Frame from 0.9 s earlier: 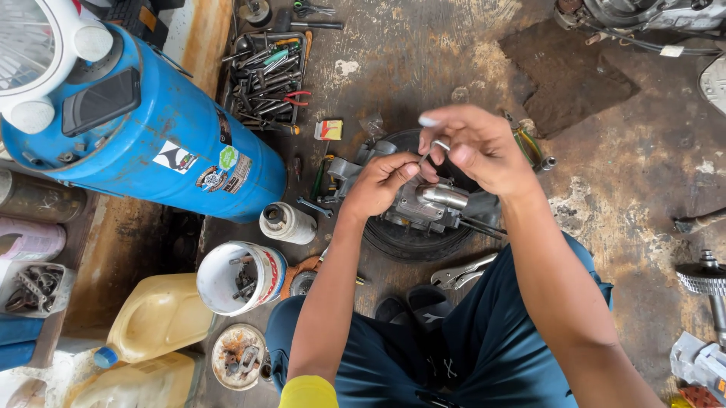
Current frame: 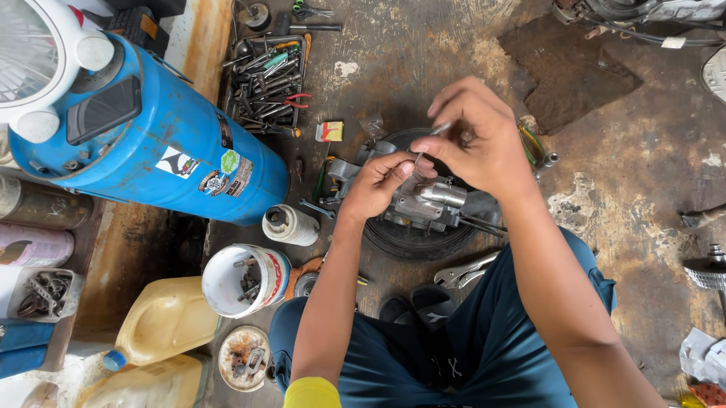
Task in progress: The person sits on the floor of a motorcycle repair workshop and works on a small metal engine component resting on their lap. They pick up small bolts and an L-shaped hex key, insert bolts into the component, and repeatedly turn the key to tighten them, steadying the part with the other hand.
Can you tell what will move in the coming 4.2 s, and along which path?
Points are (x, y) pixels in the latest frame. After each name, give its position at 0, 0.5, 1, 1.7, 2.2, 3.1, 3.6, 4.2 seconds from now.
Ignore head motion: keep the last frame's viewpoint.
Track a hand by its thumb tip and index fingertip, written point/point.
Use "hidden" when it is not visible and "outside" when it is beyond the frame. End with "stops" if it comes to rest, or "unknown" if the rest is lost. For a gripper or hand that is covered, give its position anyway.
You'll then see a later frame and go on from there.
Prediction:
L-shaped metal hex key: (431, 136) (428, 147) (421, 129) (431, 143) (421, 124) (442, 135) (463, 178) (464, 193)
left hand: (414, 165)/(430, 168) (410, 168)/(422, 166) (419, 228)/(413, 163) (420, 221)/(415, 166) (422, 217)/(416, 165) (425, 216)/(422, 162) stops
right hand: (417, 143)/(439, 128) (431, 162)/(419, 143) (421, 135)/(407, 110) (444, 152)/(424, 136) (429, 128)/(414, 106) (439, 130)/(430, 122) (465, 174)/(455, 173) (468, 215)/(449, 184)

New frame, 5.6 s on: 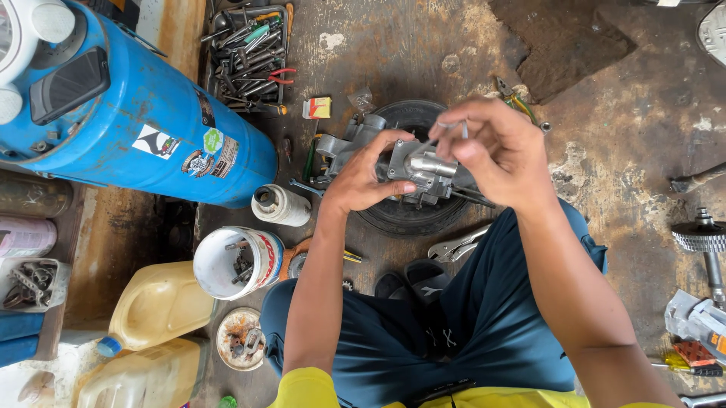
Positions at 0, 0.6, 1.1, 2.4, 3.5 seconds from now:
L-shaped metal hex key: (457, 133) (421, 114) (412, 111) (409, 106) (411, 124)
right hand: (461, 145)/(444, 117) (429, 115)/(424, 93) (420, 121)/(406, 95) (403, 109)/(403, 79) (404, 134)/(403, 99)

